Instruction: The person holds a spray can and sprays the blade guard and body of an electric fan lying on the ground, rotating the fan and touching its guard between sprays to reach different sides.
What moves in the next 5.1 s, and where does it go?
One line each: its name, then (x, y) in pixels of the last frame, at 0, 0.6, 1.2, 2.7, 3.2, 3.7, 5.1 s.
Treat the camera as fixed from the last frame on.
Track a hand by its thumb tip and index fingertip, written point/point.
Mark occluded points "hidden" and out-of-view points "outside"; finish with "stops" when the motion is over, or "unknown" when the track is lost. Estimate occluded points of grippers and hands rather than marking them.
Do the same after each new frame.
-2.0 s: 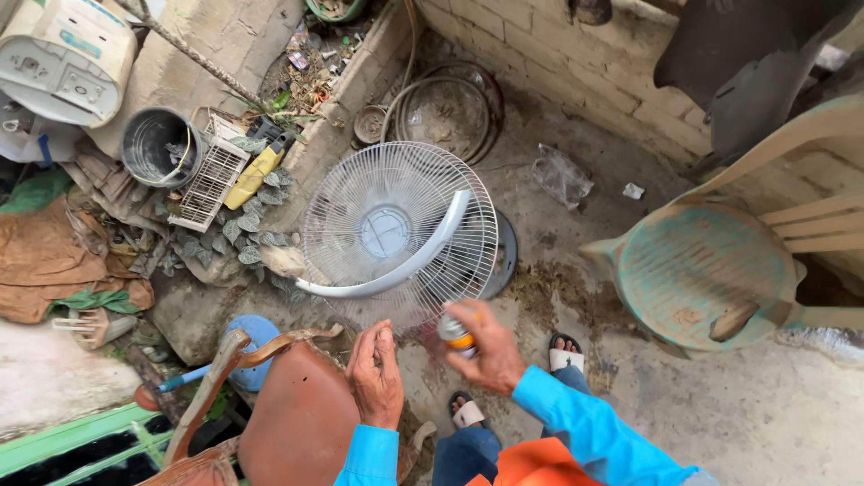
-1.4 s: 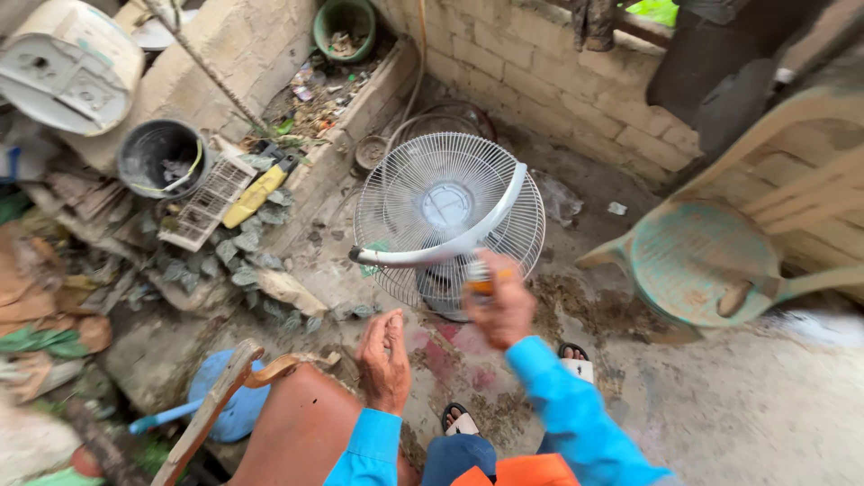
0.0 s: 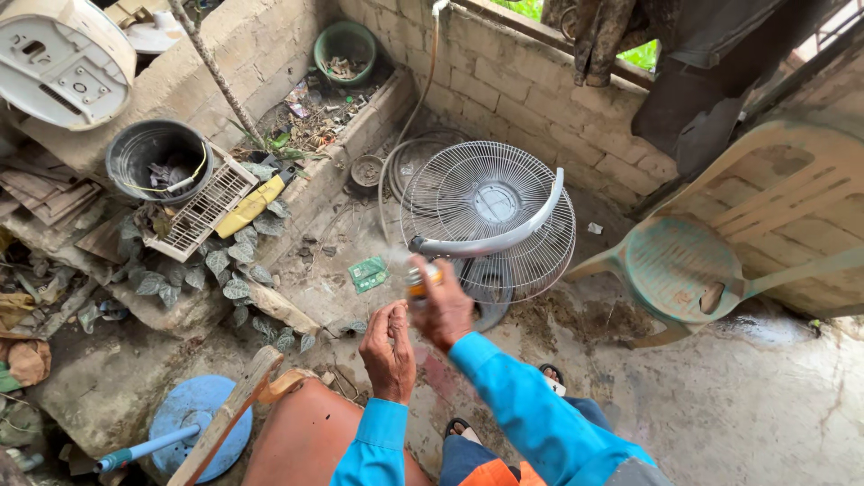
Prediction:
orange and white spray can: (421, 282) (488, 284) (553, 283) (606, 229) (595, 200) (588, 225) (565, 255)
left hand: (398, 310)/(402, 303) (407, 305)/(412, 300) (415, 308)/(421, 303) (467, 296)/(465, 291) (468, 301)/(464, 299) (482, 293)/(476, 292) (488, 282)/(481, 280)
right hand: (412, 300)/(412, 255) (473, 287)/(488, 246) (533, 277)/(562, 242) (583, 235)/(615, 199) (577, 212)/(595, 172) (570, 239)/(585, 198) (553, 268)/(561, 228)

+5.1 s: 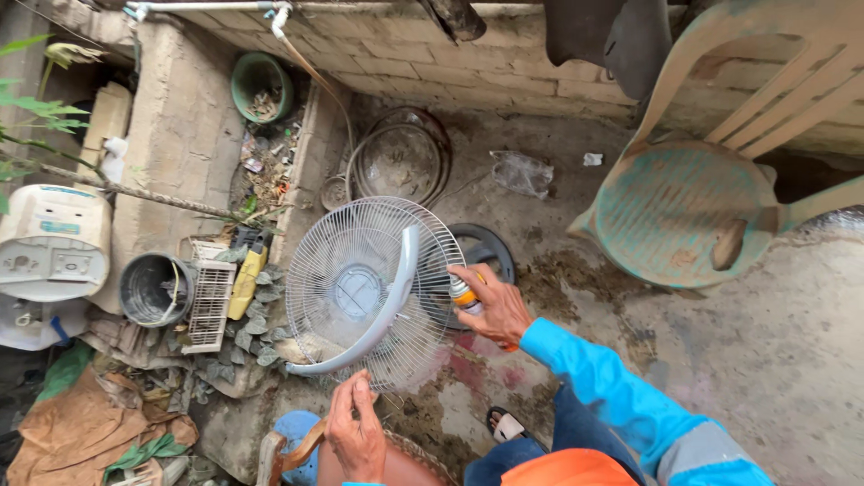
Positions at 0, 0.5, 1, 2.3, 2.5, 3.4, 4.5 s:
orange and white spray can: (466, 294) (478, 255) (440, 337) (327, 373) (342, 419) (322, 388) (365, 427)
left hand: (358, 382)/(362, 372) (348, 389)/(356, 377) (322, 409)/(335, 395) (268, 402)/(283, 390) stops
right hand: (458, 311)/(450, 267) (466, 267)/(472, 223) (432, 345)/(429, 309) (337, 383)/(306, 355) (349, 424)/(319, 398) (328, 391)/(300, 370) (368, 437)/(344, 402)

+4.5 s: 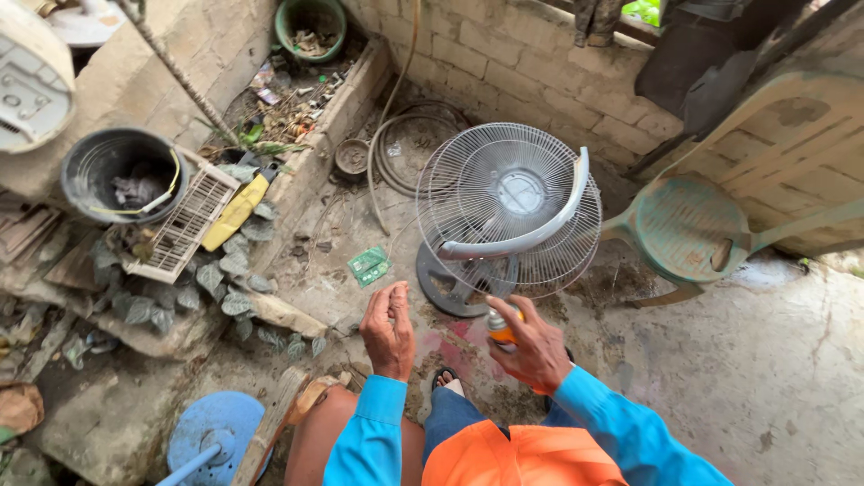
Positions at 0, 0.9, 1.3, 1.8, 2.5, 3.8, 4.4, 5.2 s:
orange and white spray can: (502, 328) (673, 290) (690, 280) (662, 248) (630, 249) (643, 258) (661, 253) (664, 251)
left hand: (397, 289)/(404, 283) (554, 263)/(550, 256) (572, 245)/(558, 242) (556, 255)/(551, 256) (555, 299)/(551, 300) (573, 221)/(557, 225) (558, 222)/(550, 228) (554, 220)/(552, 225)
right hand: (493, 344)/(491, 297) (647, 296)/(681, 257) (666, 288)/(697, 249) (639, 260)/(669, 219) (609, 260)/(632, 220) (624, 273)/(640, 228) (647, 271)/(654, 225) (650, 268)/(657, 223)

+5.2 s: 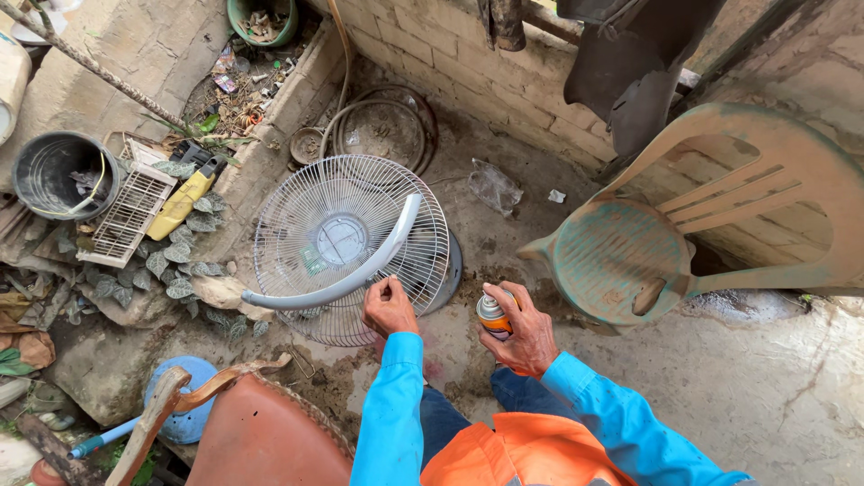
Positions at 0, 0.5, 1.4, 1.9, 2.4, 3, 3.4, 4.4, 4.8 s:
orange and white spray can: (494, 316) (486, 319) (487, 320) (469, 273) (447, 240) (457, 237) (424, 281) (453, 281) (319, 336)
curved gray plastic fan trim piece: (356, 279) (343, 259) (334, 243) stops
left hand: (389, 267)/(387, 272) (361, 255)/(357, 261) (348, 231)/(340, 237) (358, 269)/(354, 279) (366, 333)/(362, 338) (376, 341)/(373, 346) (377, 347)/(373, 351) (340, 352)/(338, 355) (311, 358)/(309, 360)
right hand: (482, 330)/(487, 286) (473, 331)/(479, 287) (471, 332)/(479, 289) (453, 282)/(466, 240) (432, 252)/(438, 208) (439, 243)/(449, 197) (415, 292)/(414, 248) (439, 268)/(461, 235) (311, 338)/(309, 304)

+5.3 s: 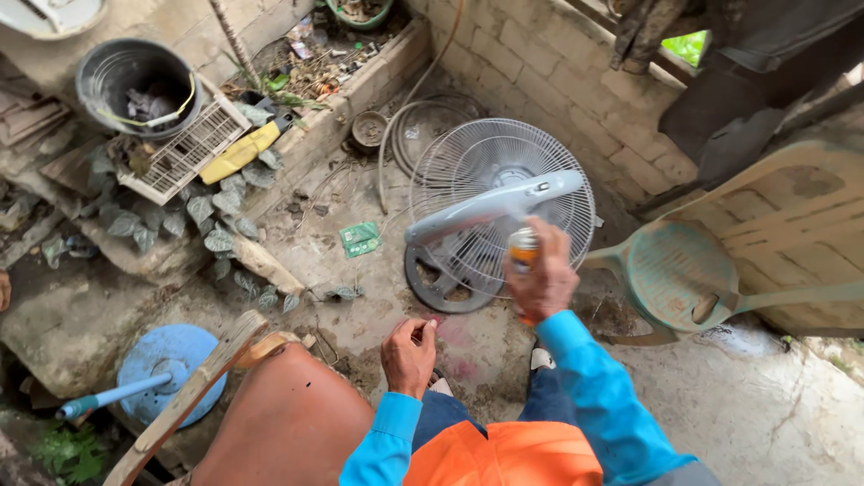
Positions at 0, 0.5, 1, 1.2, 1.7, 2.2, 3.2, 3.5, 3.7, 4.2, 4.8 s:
orange and white spray can: (522, 259) (417, 285) (626, 254) (679, 249) (662, 256) (687, 257) (575, 228) (575, 246) (578, 235) (549, 235) (526, 245)
left hand: (432, 319)/(427, 324) (383, 311)/(382, 316) (418, 288)/(412, 295) (436, 283)/(430, 290) (509, 269)/(498, 276) (535, 284)/(525, 292) (513, 300)/(504, 310) (497, 309)/(490, 319) (502, 306)/(493, 314) (482, 306)/(476, 310) (465, 312)/(458, 317)
right hand: (509, 256)/(530, 217) (405, 302)/(401, 253) (609, 235)/(651, 199) (661, 224)/(717, 195) (653, 229)/(686, 188) (676, 231)/(690, 187) (554, 234)/(573, 188) (556, 253)/(568, 206) (558, 245)/(575, 197) (537, 243)/(550, 200) (516, 257)/(528, 212)

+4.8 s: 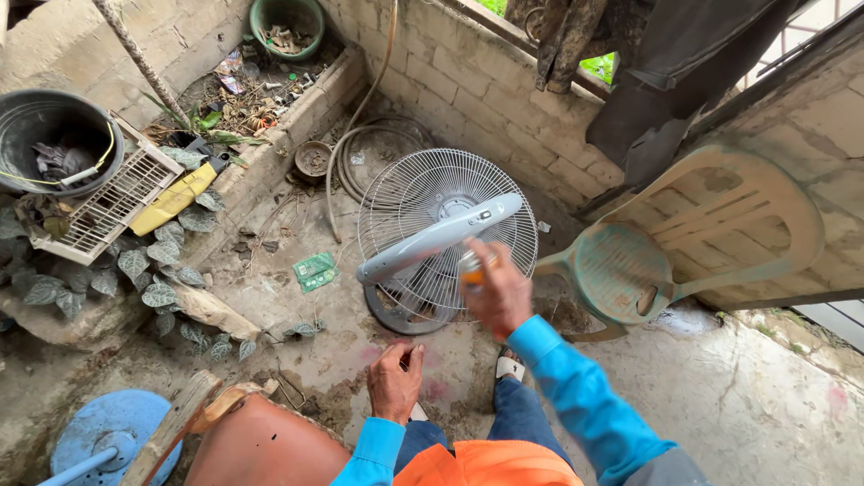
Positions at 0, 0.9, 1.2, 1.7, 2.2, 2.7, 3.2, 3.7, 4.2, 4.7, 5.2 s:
orange and white spray can: (471, 273) (562, 249) (510, 247) (530, 274) (525, 235) (526, 243) (530, 257) (367, 346) (356, 346) (386, 336) (533, 298)
left hand: (421, 344)/(416, 349) (444, 323)/(436, 330) (464, 323)/(456, 331) (480, 324)/(473, 331) (485, 326)/(478, 335) (486, 315)/(479, 322) (451, 326)/(446, 331) (343, 348)/(343, 354) (338, 357)/(339, 362) (351, 340)/(352, 347) (436, 299)/(423, 291)
right hand: (464, 285)/(469, 241) (541, 244)/(565, 205) (495, 257)/(507, 212) (518, 289)/(519, 242) (513, 246)/(518, 205) (509, 252)/(513, 207) (510, 256)/(531, 217) (355, 365)/(348, 318) (349, 368)/(333, 325) (376, 353)/(370, 307) (511, 304)/(533, 262)

